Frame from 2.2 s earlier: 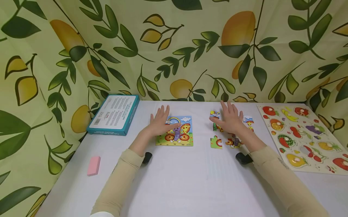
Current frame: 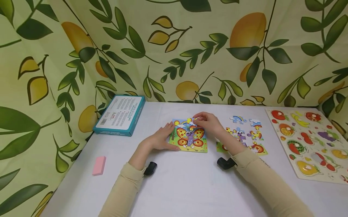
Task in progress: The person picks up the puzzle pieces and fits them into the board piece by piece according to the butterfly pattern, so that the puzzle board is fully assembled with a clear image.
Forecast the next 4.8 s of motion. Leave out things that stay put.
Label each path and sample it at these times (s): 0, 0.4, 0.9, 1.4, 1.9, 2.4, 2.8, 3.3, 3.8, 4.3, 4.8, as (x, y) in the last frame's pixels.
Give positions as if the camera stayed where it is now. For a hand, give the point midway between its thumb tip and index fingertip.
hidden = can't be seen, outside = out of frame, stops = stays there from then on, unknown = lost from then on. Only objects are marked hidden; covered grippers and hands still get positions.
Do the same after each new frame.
sun puzzle piece: (191, 122) (182, 124) (179, 124) stops
rainbow puzzle piece: (238, 119) (238, 119) (238, 119) (238, 119) (238, 119) (238, 119) (238, 119) (238, 119) (238, 119) (236, 119) (208, 121)
right hand: (196, 120) (186, 122) (184, 123) (184, 126) (184, 125) (184, 126) (184, 125) (207, 113) (241, 118) (244, 118) (216, 117)

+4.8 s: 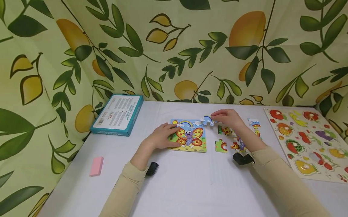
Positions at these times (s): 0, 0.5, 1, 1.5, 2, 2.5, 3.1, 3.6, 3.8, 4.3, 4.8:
rainbow puzzle piece: (207, 121) (186, 126) (185, 126) (185, 126) (185, 126) (185, 126) (186, 125) stops
right hand: (214, 117) (193, 122) (192, 122) (192, 122) (192, 122) (192, 123) (192, 125) (192, 125) (192, 125) (240, 115) (257, 122)

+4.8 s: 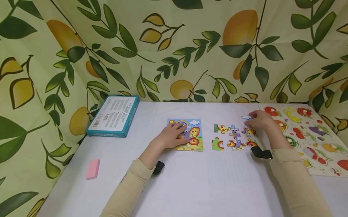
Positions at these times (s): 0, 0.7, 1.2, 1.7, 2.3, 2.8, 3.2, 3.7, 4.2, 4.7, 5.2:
cloud puzzle piece: (247, 119) (225, 108) (199, 117) (195, 122) stops
right hand: (252, 120) (229, 108) (204, 115) (198, 120) (197, 122) (197, 122) (197, 122) (198, 122) (197, 121) (198, 122) (201, 120)

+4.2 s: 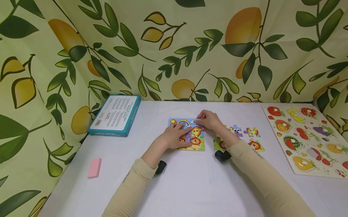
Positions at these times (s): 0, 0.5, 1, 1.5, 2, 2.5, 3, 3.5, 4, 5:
wing puzzle piece with green tree: hidden hidden hidden (223, 128) (221, 126) (180, 131) (176, 131) stops
left hand: (193, 136) (194, 136) (194, 136) (193, 136) (175, 137) (173, 139) stops
right hand: (199, 121) (200, 122) (202, 119) (227, 129) (226, 126) (189, 130) (181, 130) stops

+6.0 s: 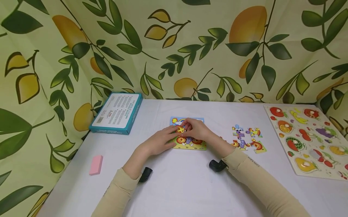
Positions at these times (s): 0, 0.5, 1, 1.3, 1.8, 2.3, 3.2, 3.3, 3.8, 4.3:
butterfly face puzzle piece: (238, 131) (239, 130) (239, 130) (234, 126) (188, 131) stops
right hand: (183, 131) (216, 126) (242, 133) (237, 125) (195, 127) (191, 130) stops

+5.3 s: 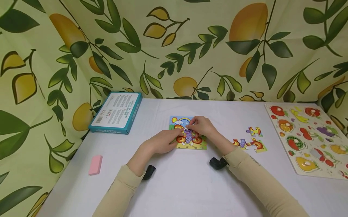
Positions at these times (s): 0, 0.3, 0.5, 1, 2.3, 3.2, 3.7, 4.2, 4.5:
yellow wing puzzle piece: (254, 131) (254, 131) (254, 131) (254, 131) hidden (197, 130) stops

